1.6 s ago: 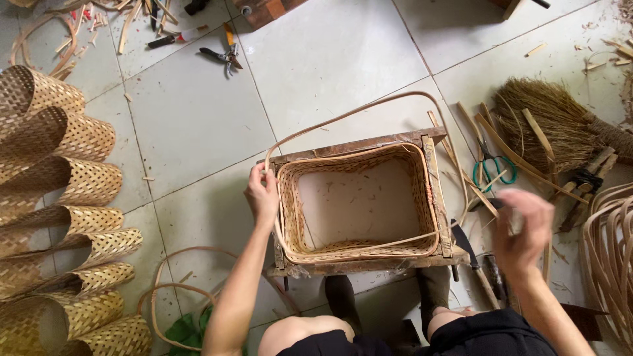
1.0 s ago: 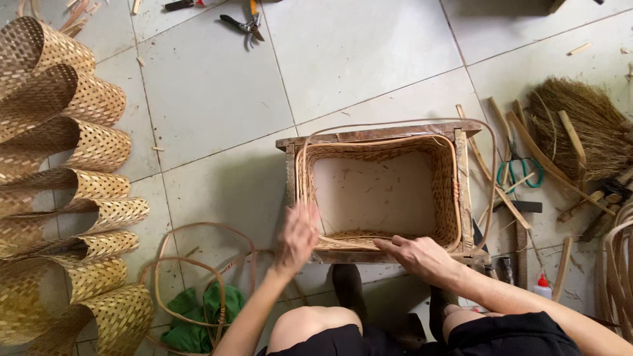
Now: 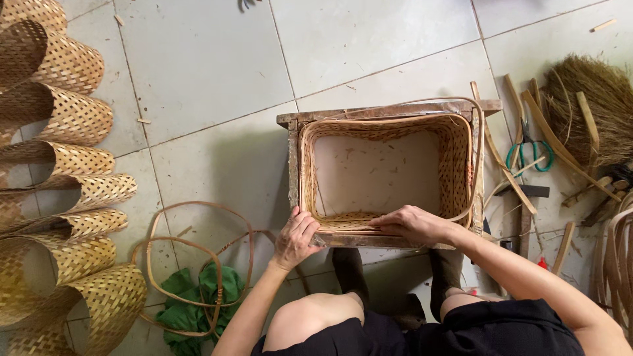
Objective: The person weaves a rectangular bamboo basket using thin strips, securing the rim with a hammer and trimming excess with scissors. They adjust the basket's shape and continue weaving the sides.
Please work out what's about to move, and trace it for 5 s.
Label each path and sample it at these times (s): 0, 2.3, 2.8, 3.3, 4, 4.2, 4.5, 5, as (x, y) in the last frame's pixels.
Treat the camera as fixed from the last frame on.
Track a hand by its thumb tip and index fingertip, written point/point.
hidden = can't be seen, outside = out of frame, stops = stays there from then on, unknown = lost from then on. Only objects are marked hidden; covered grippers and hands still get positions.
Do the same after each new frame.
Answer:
thin bamboo rim hoop: (391, 104) (377, 124) (377, 124) (381, 124) (385, 105) (385, 106) (381, 121) (385, 112)
right hand: (382, 229)/(371, 221) (431, 241)/(425, 234) (427, 239)/(426, 236) (474, 159)/(479, 132) (474, 136)/(472, 109) (473, 137)/(471, 110) (480, 157)/(477, 130) (474, 153)/(469, 139)

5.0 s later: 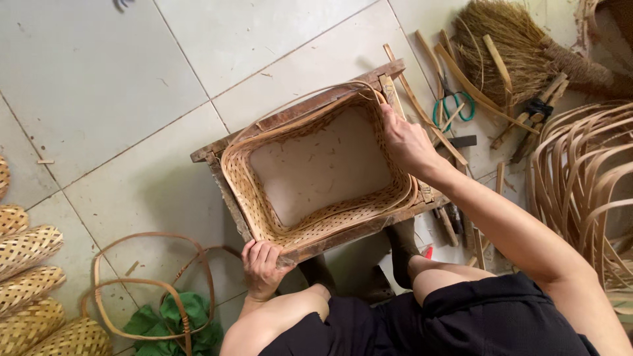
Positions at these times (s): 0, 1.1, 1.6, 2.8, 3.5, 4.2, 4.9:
thin bamboo rim hoop: (300, 98) (291, 118) (297, 117) (298, 143) (298, 146) (316, 130) (316, 130)
left hand: (297, 260)/(280, 249) (288, 266)/(279, 256) (297, 255)/(279, 249) (236, 186)/(225, 186) (240, 178)/(220, 181) (314, 135)/(314, 131) (313, 134)/(311, 135)
right hand: (395, 122)/(389, 107) (413, 212)/(399, 194) (408, 195)/(414, 197) (315, 143)/(303, 135) (316, 148)/(306, 139) (401, 146)/(410, 132) (398, 129)/(401, 128)

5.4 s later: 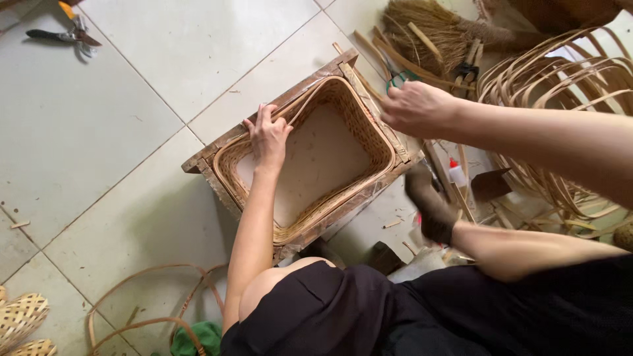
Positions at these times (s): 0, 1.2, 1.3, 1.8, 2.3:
left hand: (291, 126)/(283, 128) (290, 135)/(282, 134) (292, 134)/(280, 122) (304, 121)/(272, 106) (302, 117)/(272, 106)
right hand: (406, 124)/(401, 112) (363, 104)/(344, 76) (350, 127)/(333, 108) (325, 222)/(322, 214) (312, 214)/(318, 205)

